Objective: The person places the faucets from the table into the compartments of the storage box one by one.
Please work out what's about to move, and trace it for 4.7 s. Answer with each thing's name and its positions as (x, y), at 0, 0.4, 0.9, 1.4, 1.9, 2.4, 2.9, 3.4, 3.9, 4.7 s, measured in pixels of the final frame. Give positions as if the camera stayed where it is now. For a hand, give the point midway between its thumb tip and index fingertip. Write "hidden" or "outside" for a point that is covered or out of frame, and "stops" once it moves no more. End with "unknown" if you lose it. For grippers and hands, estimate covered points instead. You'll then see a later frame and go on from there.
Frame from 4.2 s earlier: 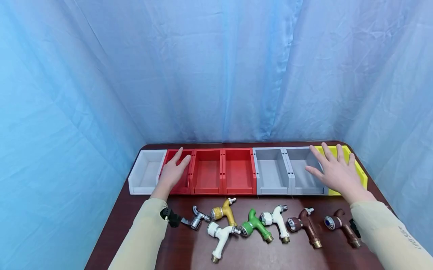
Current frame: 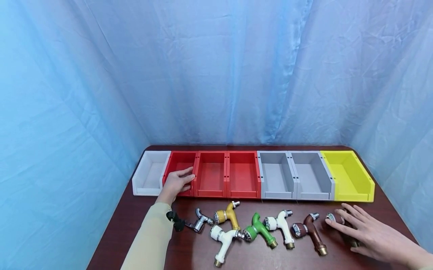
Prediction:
brown faucet: (345, 223) (346, 215) (350, 206) (352, 194) (354, 184) (352, 176) (351, 171) (349, 169) (347, 169) (347, 175)
right hand: (339, 237) (341, 229) (344, 218) (345, 206) (346, 195) (345, 188) (343, 184) (341, 182) stops

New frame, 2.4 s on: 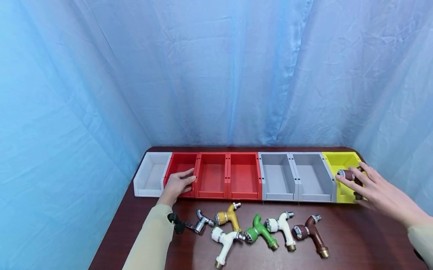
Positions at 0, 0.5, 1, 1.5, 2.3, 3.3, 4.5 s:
brown faucet: (354, 178) (352, 173) (351, 171) (349, 170) (349, 176) stops
right hand: (347, 189) (344, 185) (343, 183) (341, 183) (340, 183) (342, 183) (335, 198)

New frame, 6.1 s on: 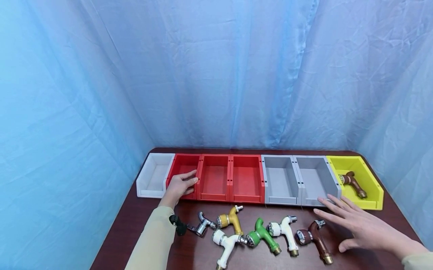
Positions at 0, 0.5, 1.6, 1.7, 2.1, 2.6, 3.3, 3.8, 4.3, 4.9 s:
brown faucet: (315, 236) (315, 236) (315, 236) (315, 236) (315, 236) (315, 240) (313, 236) (315, 225) (318, 213) (320, 201)
right hand: (328, 231) (325, 240) (316, 250) (315, 250) (312, 249) (310, 249) (308, 245) (311, 236) (313, 226) (315, 214)

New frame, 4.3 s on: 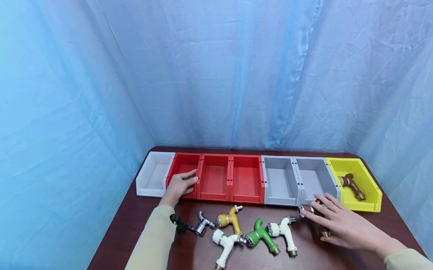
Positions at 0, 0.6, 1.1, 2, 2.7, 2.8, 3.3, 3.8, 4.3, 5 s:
brown faucet: (317, 214) (319, 203) (322, 198) (323, 192) (324, 188) (324, 187) (322, 182) (320, 178) stops
right hand: (312, 226) (314, 215) (316, 211) (318, 205) (319, 201) (318, 199) (316, 192) (314, 189) stops

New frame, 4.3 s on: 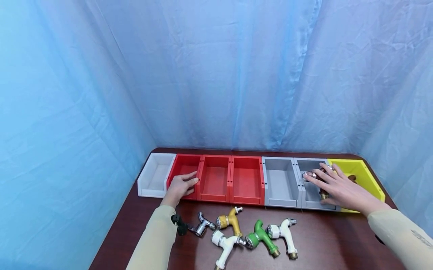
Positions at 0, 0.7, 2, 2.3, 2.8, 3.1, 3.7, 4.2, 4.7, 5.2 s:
right hand: (314, 191) (313, 189) (313, 190) (310, 190) (304, 194) (300, 201) (295, 215) (292, 224) (288, 235) (284, 244)

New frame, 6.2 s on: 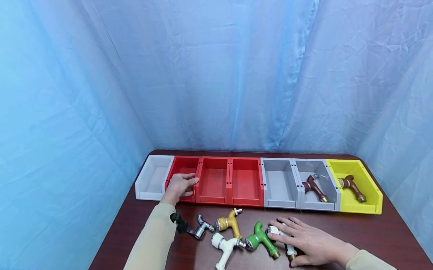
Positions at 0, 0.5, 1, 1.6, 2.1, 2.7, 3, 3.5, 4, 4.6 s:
white faucet: (286, 235) (285, 235) (286, 231) (288, 214) (289, 201) (289, 191) (288, 188) (287, 187) stops
right hand: (281, 248) (281, 247) (283, 245) (285, 228) (287, 215) (287, 204) (286, 198) (285, 195) stops

